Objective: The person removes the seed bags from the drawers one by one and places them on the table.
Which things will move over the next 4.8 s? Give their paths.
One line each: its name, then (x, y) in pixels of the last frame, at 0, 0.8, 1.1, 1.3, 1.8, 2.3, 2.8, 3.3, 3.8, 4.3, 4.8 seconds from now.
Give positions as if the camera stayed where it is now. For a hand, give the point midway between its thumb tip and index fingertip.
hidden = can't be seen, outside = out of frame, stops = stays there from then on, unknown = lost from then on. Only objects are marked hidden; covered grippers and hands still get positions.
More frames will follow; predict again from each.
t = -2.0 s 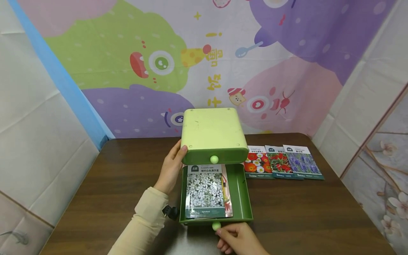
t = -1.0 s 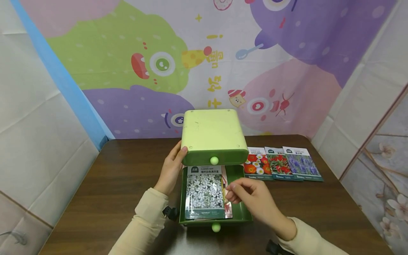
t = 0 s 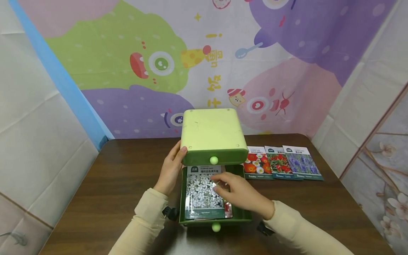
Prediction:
right hand: (209, 180) (211, 181) (211, 182) (209, 184) (209, 185) (206, 187) (210, 181) (214, 173) (217, 174) (214, 184) (215, 180)

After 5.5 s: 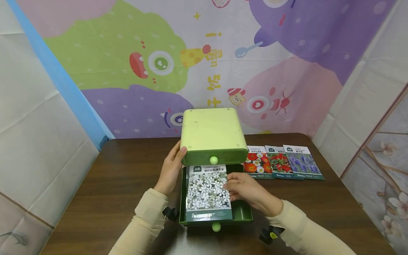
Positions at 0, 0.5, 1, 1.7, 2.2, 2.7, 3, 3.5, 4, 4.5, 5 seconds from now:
white flower seed packet: (208, 191) (221, 201) (233, 200) (270, 167) (274, 168) (265, 181) (263, 187) (264, 193) stops
right hand: (223, 182) (231, 188) (244, 186) (278, 160) (280, 161) (270, 173) (267, 179) (270, 184) (272, 185) (272, 185) (271, 181)

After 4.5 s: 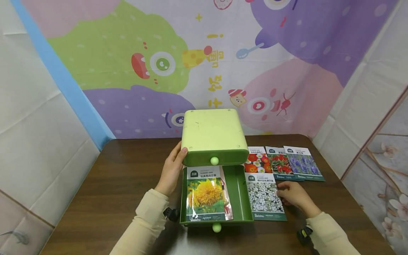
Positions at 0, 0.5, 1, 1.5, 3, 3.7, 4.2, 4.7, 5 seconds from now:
right hand: (272, 186) (271, 182) (263, 168) (245, 168) (210, 192) (209, 194) (212, 187) (215, 179) (217, 178)

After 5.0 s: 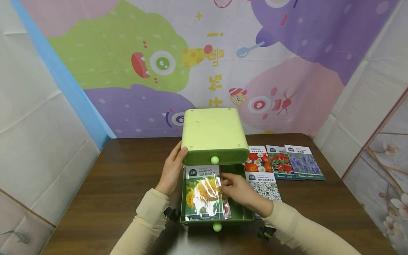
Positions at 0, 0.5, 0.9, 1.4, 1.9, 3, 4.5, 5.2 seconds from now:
yellow sunflower seed packet: (203, 193) (204, 193) (206, 190) (209, 188) (214, 192) (253, 196) (291, 182) (291, 190)
right hand: (218, 178) (215, 188) (217, 183) (220, 180) (226, 184) (258, 184) (295, 179) (298, 188)

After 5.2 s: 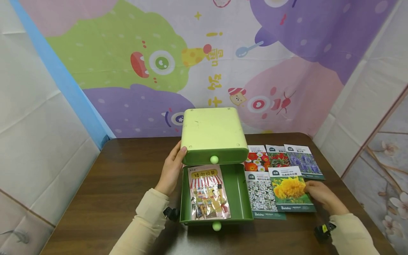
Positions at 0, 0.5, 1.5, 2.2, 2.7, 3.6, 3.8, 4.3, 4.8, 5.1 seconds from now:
right hand: (297, 187) (300, 191) (300, 194) (301, 188) (285, 168) (233, 176) (224, 180) (214, 186) (212, 190) (212, 189)

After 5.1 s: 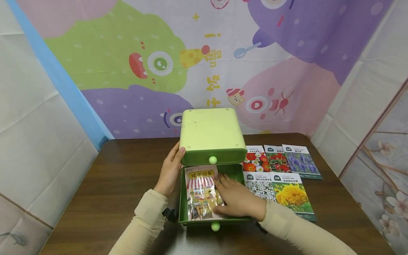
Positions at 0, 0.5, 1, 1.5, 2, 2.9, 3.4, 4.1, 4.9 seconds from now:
pink cartoon shop seed packet: (203, 193) (203, 193) (202, 192) (202, 192) (202, 192) (206, 191) (213, 191) (224, 196) (255, 198)
right hand: (211, 190) (210, 187) (211, 181) (213, 175) (217, 177) (215, 179) (222, 180) (231, 183) (256, 181)

